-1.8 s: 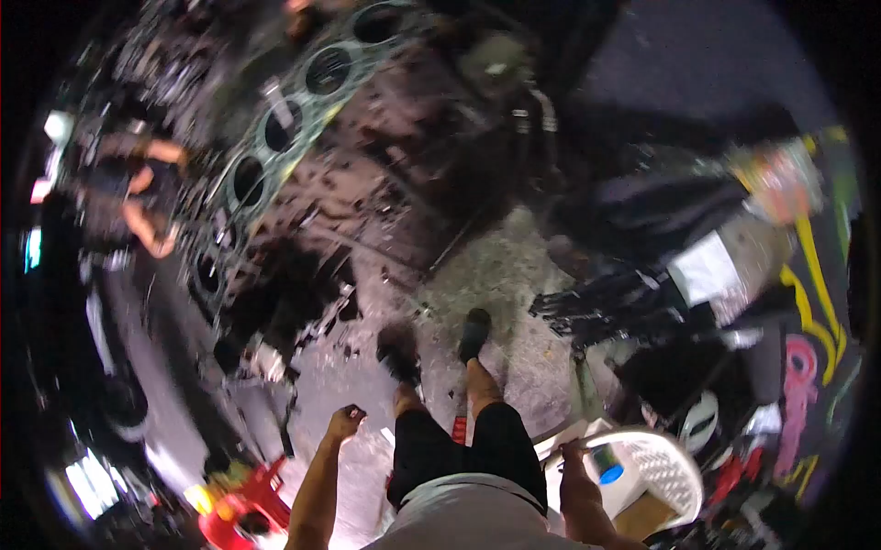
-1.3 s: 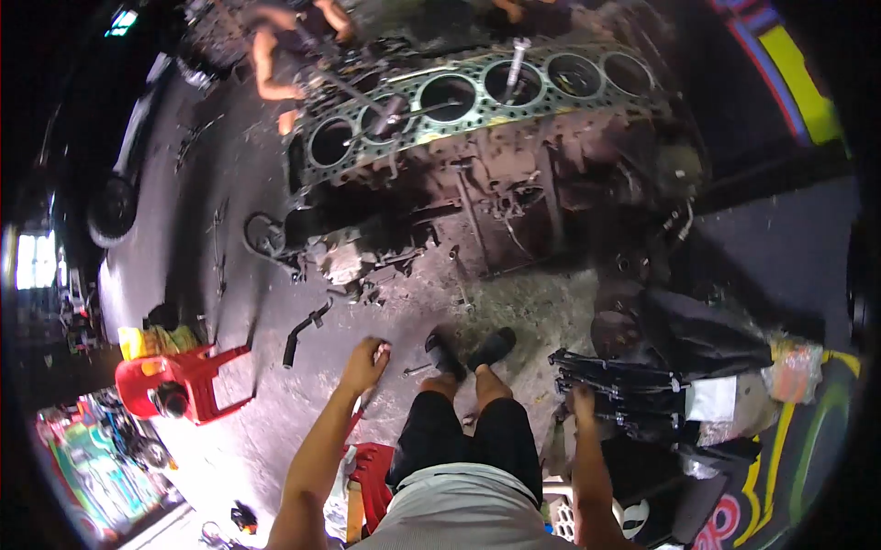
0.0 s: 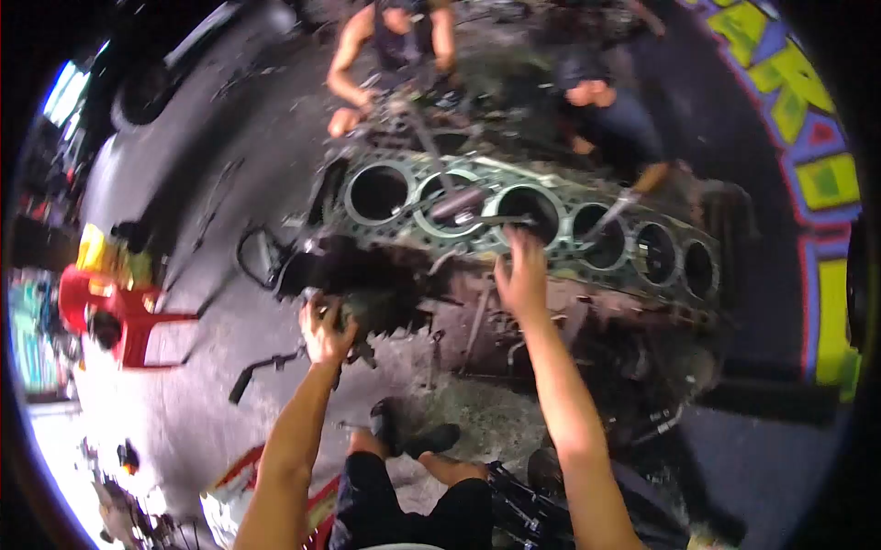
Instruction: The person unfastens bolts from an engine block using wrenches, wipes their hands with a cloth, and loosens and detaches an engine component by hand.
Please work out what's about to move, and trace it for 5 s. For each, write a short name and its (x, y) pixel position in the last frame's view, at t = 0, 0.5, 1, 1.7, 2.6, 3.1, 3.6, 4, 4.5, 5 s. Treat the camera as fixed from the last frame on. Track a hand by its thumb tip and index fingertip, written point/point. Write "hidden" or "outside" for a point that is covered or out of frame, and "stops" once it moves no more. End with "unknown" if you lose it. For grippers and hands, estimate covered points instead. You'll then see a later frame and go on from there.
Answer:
silver combination wrench: (606, 220) (606, 220) (606, 220) (599, 216) (494, 326) (428, 329) hidden hidden hidden hidden
left hand: (348, 319)/(337, 300) (351, 322)/(338, 307) (349, 373)/(338, 361) (349, 372)/(339, 365) (348, 368)/(337, 360) (350, 376)/(342, 366) (351, 379)/(343, 371) (349, 384)/(343, 376) (344, 377)/(340, 373) (338, 374)/(334, 373)
right hand: (502, 256)/(510, 233) (474, 240)/(482, 229) (491, 251)/(487, 231) (604, 218)/(612, 207) (496, 351)/(506, 336) (440, 337)/(438, 328) (416, 312)/(415, 307) (408, 313)/(407, 307) (400, 313)/(396, 303) (398, 308)/(396, 298)

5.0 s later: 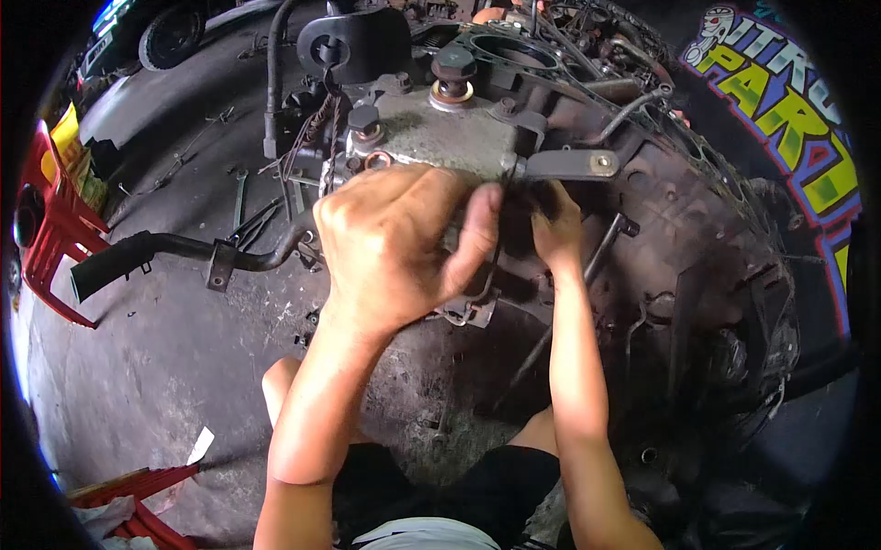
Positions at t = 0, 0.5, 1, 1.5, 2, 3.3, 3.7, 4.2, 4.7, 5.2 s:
silver combination wrench: hidden (599, 197) (555, 239) (568, 224) hidden hidden hidden hidden hidden hidden
long steel breaker bar: (543, 417) (543, 417) (543, 417) (543, 417) (543, 417) (543, 417) (543, 417) (551, 417) (557, 427) (544, 411)
left hand: (488, 193)/(462, 196) (468, 190)/(465, 183) (466, 191)/(464, 182) (521, 256)/(540, 224) (624, 216)/(647, 175) (597, 201)/(583, 133) stops
right hand: (530, 195)/(533, 174) (578, 186)/(584, 185) (559, 241)/(556, 233) (556, 221)/(557, 218) (549, 217)/(556, 202) (541, 367)/(545, 361) (509, 384)/(517, 379) (519, 409)/(524, 419) (539, 419)/(532, 416) (462, 448)/(469, 445)

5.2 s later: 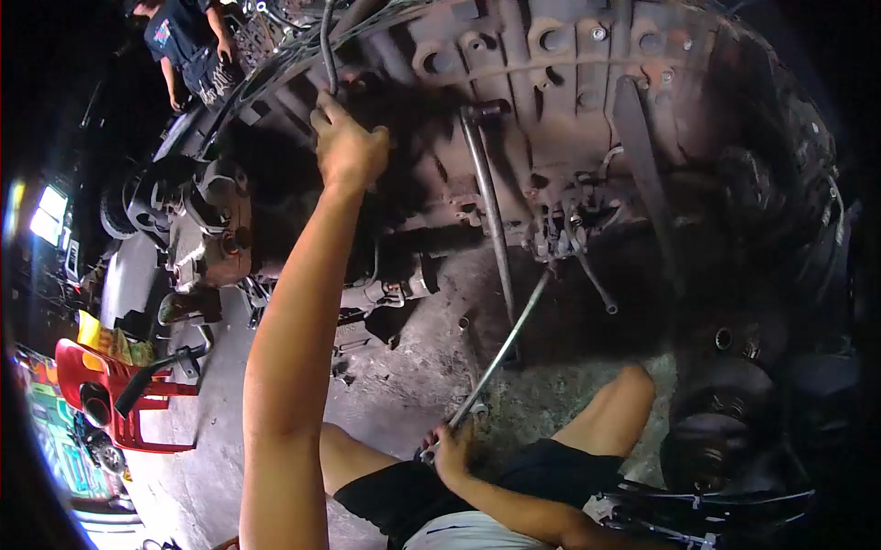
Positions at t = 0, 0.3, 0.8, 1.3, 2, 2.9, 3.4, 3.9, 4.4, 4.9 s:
silver combination wrench: hidden hidden hidden hidden (417, 154) (400, 172) (356, 359) (370, 340) (336, 308) (326, 309)
long steel breaker bar: (496, 362) (446, 310) (460, 303) (508, 288) (359, 344) (427, 296) (450, 341) (396, 439) stops
left hand: (380, 127)/(319, 94) (387, 115)/(316, 94) (392, 103)/(317, 93) (375, 97)/(321, 94) (418, 157)/(407, 152) (342, 68)/(361, 121) (305, 316)/(340, 327) (309, 315)/(327, 312) (315, 311)/(336, 306) (321, 306)/(338, 305)
right hand: (437, 425)/(449, 418) (427, 403)/(429, 380) (432, 396)/(427, 379) (436, 381)/(431, 394) (365, 393)/(369, 395) (449, 374)/(453, 373) (473, 394)/(481, 392) (390, 359)/(393, 349) (340, 317)/(338, 308) (312, 326)/(310, 319)

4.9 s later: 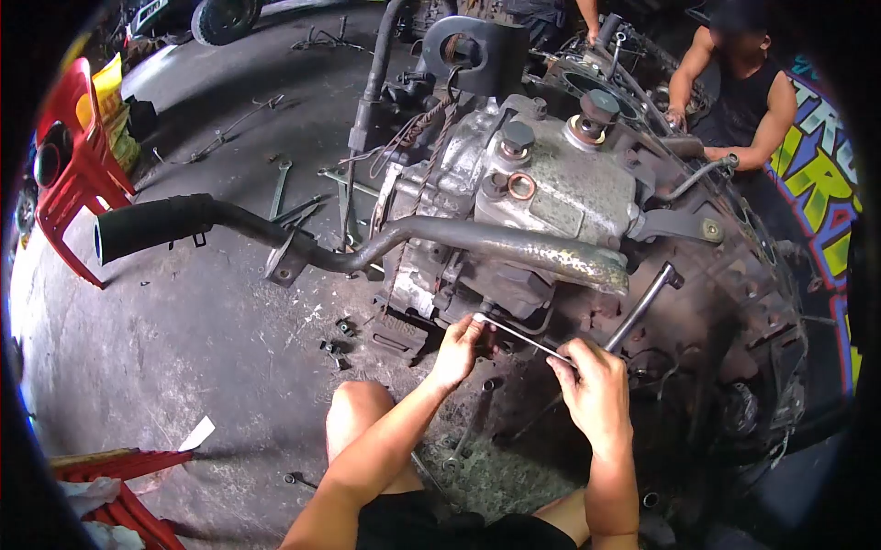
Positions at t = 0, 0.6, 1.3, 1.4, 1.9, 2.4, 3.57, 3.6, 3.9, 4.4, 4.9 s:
silver combination wrench: (527, 340) (531, 339) (525, 353) (524, 352) (528, 353) (528, 355) (405, 302) (406, 302) (408, 303) (399, 296) (502, 389)
left hand: (479, 316)/(491, 327) (473, 306)/(482, 336) (473, 299)/(482, 324) (475, 299)/(483, 323) (478, 301)/(486, 324) (476, 298)/(486, 323) (467, 317)/(485, 321) (467, 318)/(485, 322) (465, 408)/(466, 388) (399, 313)/(405, 307) (480, 333)/(466, 325)
right hand: (557, 362)/(570, 358) (562, 361)/(574, 359) (623, 371)/(596, 354) (612, 377)/(593, 358) (625, 374)/(613, 358) (615, 352)/(605, 346) (427, 316)/(431, 302) (431, 315)/(433, 304) (429, 314)/(430, 307) (433, 317)/(433, 295) (500, 407)/(500, 405)

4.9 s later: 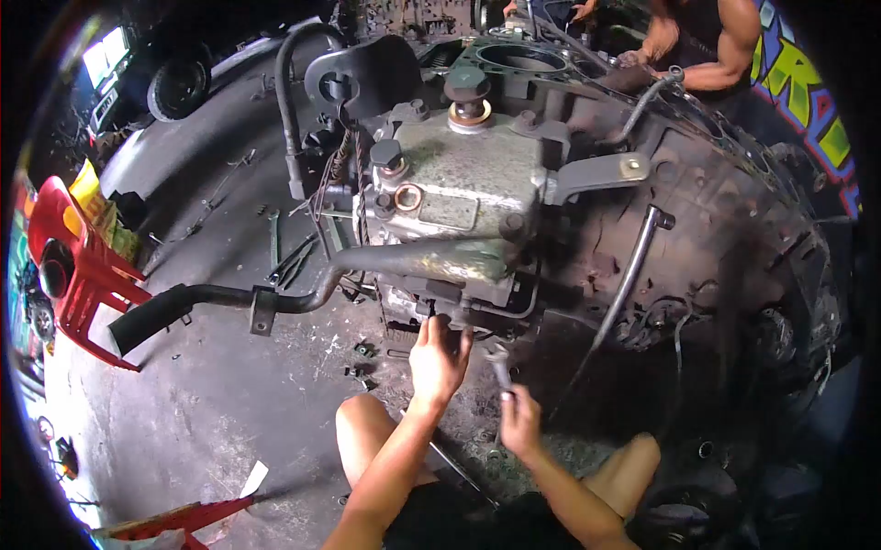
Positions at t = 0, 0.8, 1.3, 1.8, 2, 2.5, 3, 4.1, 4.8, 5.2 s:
silver combination wrench: (504, 378) (556, 353) (545, 290) (538, 289) stops
left hand: (463, 330)/(447, 326) (454, 304)/(468, 314) (449, 305)/(469, 314) (467, 309)/(470, 314) (461, 307)/(461, 313) (474, 329)/(459, 332) (643, 385)/(645, 316) (616, 373)/(609, 341) (684, 480)/(657, 539) (463, 334)/(440, 330)
right hand: (505, 396)/(506, 394) (545, 370)/(546, 369) (528, 302)/(534, 306) (530, 302)/(539, 300) (529, 302)/(537, 299) (526, 303)/(534, 300) (532, 308)/(536, 305) (527, 301)/(539, 296) stops

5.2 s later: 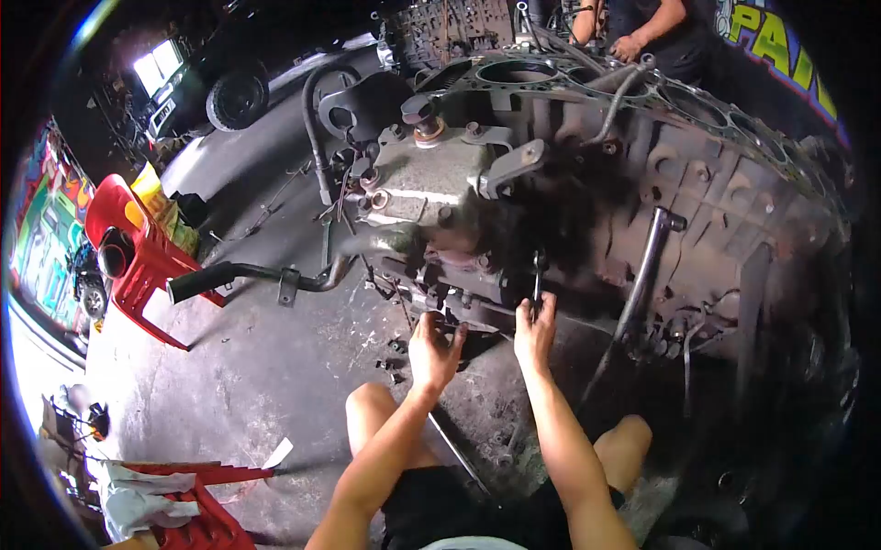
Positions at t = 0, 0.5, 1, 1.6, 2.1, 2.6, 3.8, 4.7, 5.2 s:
silver combination wrench: (537, 286) (537, 285) (537, 285) (538, 287) (538, 287) (537, 289) (540, 288) (471, 340) (461, 334)
left hand: (462, 326)/(442, 321) (460, 300)/(467, 314) (461, 298)/(473, 313) (459, 301)/(473, 316) (469, 304)/(461, 307) (467, 308)/(465, 310) (450, 306)/(465, 319) (428, 325)/(435, 334) (406, 318)/(419, 328)
right hand: (524, 301)/(536, 296) (525, 300)/(536, 295) (525, 300)/(537, 295) (526, 301)/(536, 296) (525, 301)/(537, 296) (525, 301)/(537, 295) (527, 301)/(539, 297) (479, 298)/(478, 306) (480, 293)/(480, 298)

